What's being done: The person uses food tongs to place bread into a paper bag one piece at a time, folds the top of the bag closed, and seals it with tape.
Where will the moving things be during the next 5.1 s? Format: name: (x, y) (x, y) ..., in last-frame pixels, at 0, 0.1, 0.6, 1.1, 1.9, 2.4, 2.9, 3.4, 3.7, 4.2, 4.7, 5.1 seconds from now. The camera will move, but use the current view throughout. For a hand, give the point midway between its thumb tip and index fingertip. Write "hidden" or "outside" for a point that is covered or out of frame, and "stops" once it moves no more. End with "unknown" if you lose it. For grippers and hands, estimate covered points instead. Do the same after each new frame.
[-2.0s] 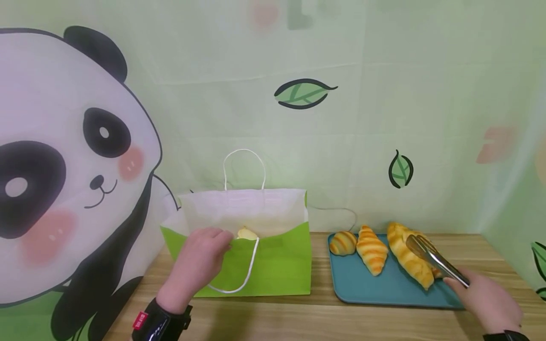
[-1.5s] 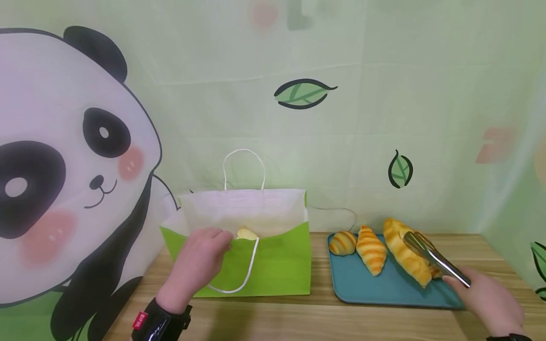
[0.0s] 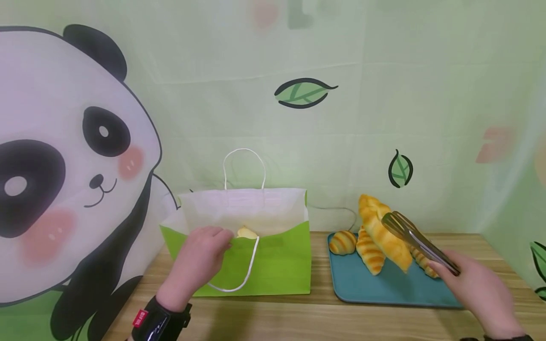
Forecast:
metal food tongs: (420, 242) (417, 240) (409, 232) (400, 224) (377, 210) (351, 203) (332, 199) (318, 196) (312, 194) (299, 192) (288, 196) (280, 200)
large braided bread loaf: (385, 234) (382, 232) (373, 224) (361, 215) (338, 205) (312, 202) (293, 201) (279, 199) (273, 198) (262, 193) (256, 195) (249, 201)
right hand: (414, 256) (412, 253) (403, 244) (397, 233) (377, 219) (355, 213) (340, 206) (330, 205) (324, 203) (312, 199) (303, 201) (294, 203)

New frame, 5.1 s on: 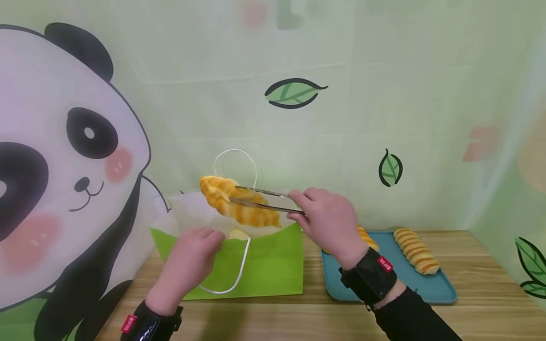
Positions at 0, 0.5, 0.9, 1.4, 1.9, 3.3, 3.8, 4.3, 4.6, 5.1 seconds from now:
metal food tongs: (270, 201) (264, 207) (260, 209) (262, 205) (270, 208) (309, 207) (327, 207) (344, 210) (352, 213) (368, 219)
large braided bread loaf: (240, 203) (237, 213) (237, 215) (233, 235) stops
right hand: (285, 204) (280, 210) (277, 211) (277, 208) (284, 212) (318, 214) (335, 215) (350, 218) (356, 220) (371, 226)

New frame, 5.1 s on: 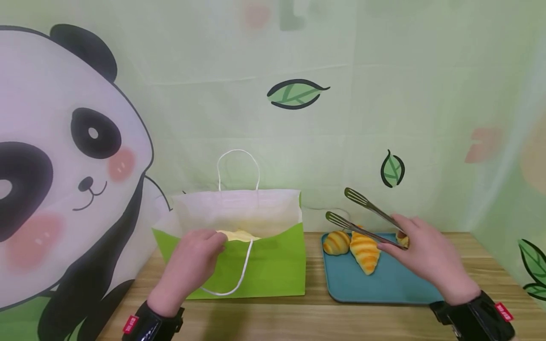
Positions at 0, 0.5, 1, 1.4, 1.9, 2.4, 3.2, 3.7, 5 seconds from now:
metal food tongs: (370, 220) (376, 227) (381, 234) (386, 241) (391, 248) (391, 251) (387, 255) (383, 257) (384, 259)
right hand: (373, 227) (378, 232) (381, 243) (386, 251) (391, 257) (393, 257) (387, 265) (383, 266) (383, 263)

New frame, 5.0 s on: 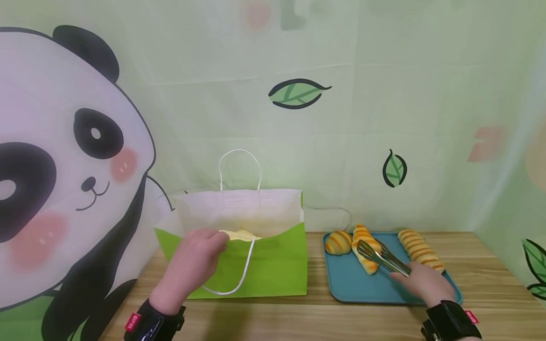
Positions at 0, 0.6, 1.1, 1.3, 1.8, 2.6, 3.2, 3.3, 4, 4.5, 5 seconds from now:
metal food tongs: (386, 259) (387, 259) (388, 260) (390, 260) (394, 262) (393, 256) (388, 251) (387, 249) (381, 233) (374, 222) (364, 214)
striped croissant: (366, 250) (366, 249) (367, 250) (369, 251) (371, 250) (366, 242) (358, 236) (356, 234) (346, 216) (337, 205) (325, 199)
right hand: (385, 263) (385, 262) (386, 263) (388, 264) (393, 264) (392, 259) (387, 255) (385, 253) (378, 241) (374, 226) (363, 221)

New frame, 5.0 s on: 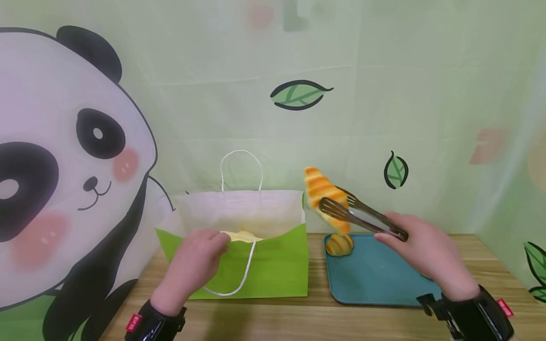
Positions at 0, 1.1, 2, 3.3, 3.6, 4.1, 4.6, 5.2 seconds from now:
metal food tongs: (365, 215) (330, 201) (308, 202) (303, 210) (303, 212) (306, 207) (314, 209) (326, 210)
striped croissant: (327, 200) (289, 191) (269, 194) (268, 204) (264, 207) (270, 226) stops
right hand: (364, 222) (339, 206) (317, 207) (315, 212) (314, 213) (314, 210) (320, 213) (331, 214)

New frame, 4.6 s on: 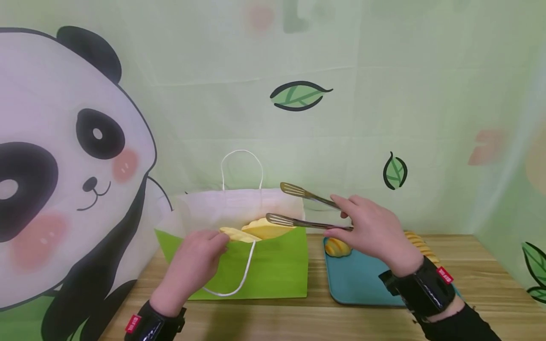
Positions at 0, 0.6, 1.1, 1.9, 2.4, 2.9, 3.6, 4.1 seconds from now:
metal food tongs: (313, 209) (325, 211) (337, 211) (362, 218) (374, 225) (384, 232) (402, 241) (412, 246)
right hand: (320, 213) (330, 215) (341, 216) (364, 222) (374, 229) (383, 236) (399, 245) (409, 250)

